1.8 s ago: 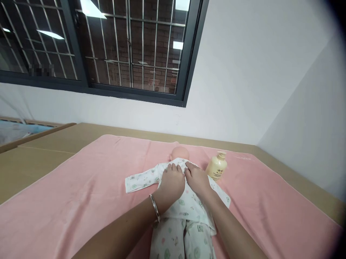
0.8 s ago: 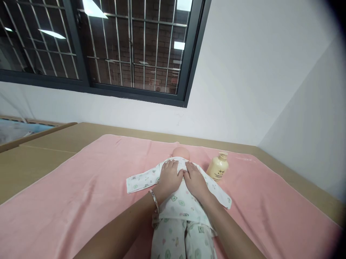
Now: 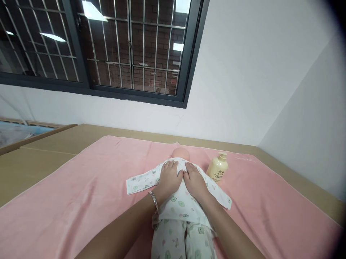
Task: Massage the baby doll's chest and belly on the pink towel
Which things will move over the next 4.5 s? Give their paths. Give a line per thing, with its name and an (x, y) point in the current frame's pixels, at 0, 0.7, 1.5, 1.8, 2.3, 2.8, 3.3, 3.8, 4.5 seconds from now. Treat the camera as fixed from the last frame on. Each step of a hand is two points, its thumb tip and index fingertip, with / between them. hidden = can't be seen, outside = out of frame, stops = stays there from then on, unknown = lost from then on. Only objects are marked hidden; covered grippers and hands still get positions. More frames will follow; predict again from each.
left hand: (181, 170)/(179, 163) (180, 177)/(182, 173) (176, 179)/(178, 181) (178, 169)/(178, 171) (178, 168)/(179, 165) (178, 168)/(178, 164) (178, 168)/(179, 164) (180, 176)/(182, 174) (178, 169)/(178, 167)
right hand: (186, 171)/(185, 163) (186, 170)/(185, 164) (187, 169)/(184, 165) (187, 172)/(184, 173) (186, 170)/(184, 164) (186, 170)/(184, 164) (186, 170)/(184, 164) (186, 171)/(184, 163) (186, 173)/(184, 177)

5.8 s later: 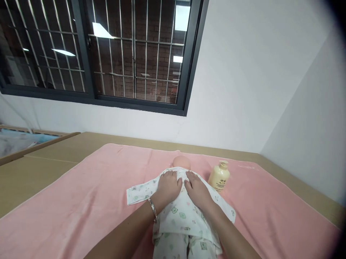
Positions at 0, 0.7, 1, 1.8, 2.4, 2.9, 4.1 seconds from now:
baby doll in white patterned pajamas: (183, 208) (181, 207) (182, 207) (180, 197) (182, 202) (181, 209) (184, 210)
right hand: (188, 180)/(185, 174) (187, 180)/(185, 172) (187, 180)/(185, 172) (186, 180)/(184, 172) (187, 181)/(186, 172) (187, 186)/(185, 177) (195, 176)/(190, 171)

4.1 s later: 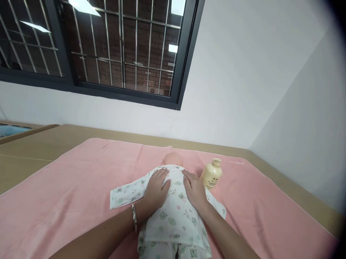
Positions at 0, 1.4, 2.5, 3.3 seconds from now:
right hand: (186, 176)/(181, 170) (187, 180)/(182, 170) (183, 178)/(177, 162) unknown

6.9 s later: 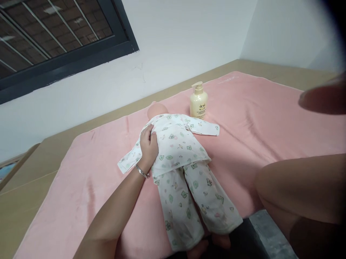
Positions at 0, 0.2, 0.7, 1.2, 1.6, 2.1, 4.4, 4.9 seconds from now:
left hand: (154, 133)/(155, 125) (154, 133)/(155, 125) (154, 132)/(154, 125) (152, 118)/(152, 112) (165, 85)/(178, 89) (158, 105)/(174, 107) (142, 133)/(155, 123) (142, 128)/(141, 123)

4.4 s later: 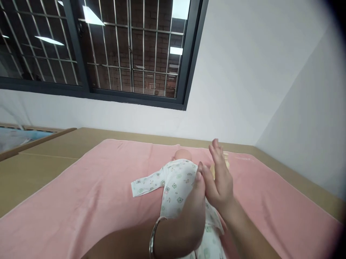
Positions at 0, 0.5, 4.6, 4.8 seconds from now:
left hand: (195, 169)/(198, 166) (179, 162)/(178, 158) (183, 166)/(194, 169) (184, 168)/(197, 167)
right hand: (205, 167)/(209, 144) (184, 176)/(176, 168) (216, 231)/(200, 200) (187, 225)/(184, 186)

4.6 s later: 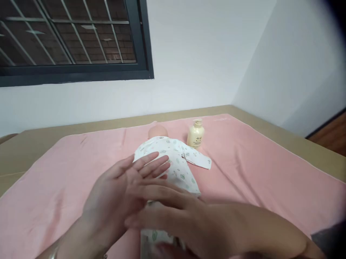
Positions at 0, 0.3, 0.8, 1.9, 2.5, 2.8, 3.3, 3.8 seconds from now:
baby doll in white patterned pajamas: (167, 173) (167, 173) (167, 173) (159, 170) (161, 172) (161, 173) (161, 175) (164, 175)
right hand: (157, 248)/(137, 210) (137, 232)/(123, 190) (156, 148)/(148, 141) (156, 152)/(157, 142) (156, 152)/(156, 142) (156, 152)/(156, 142) (156, 158)/(156, 149) (159, 151)/(159, 142)

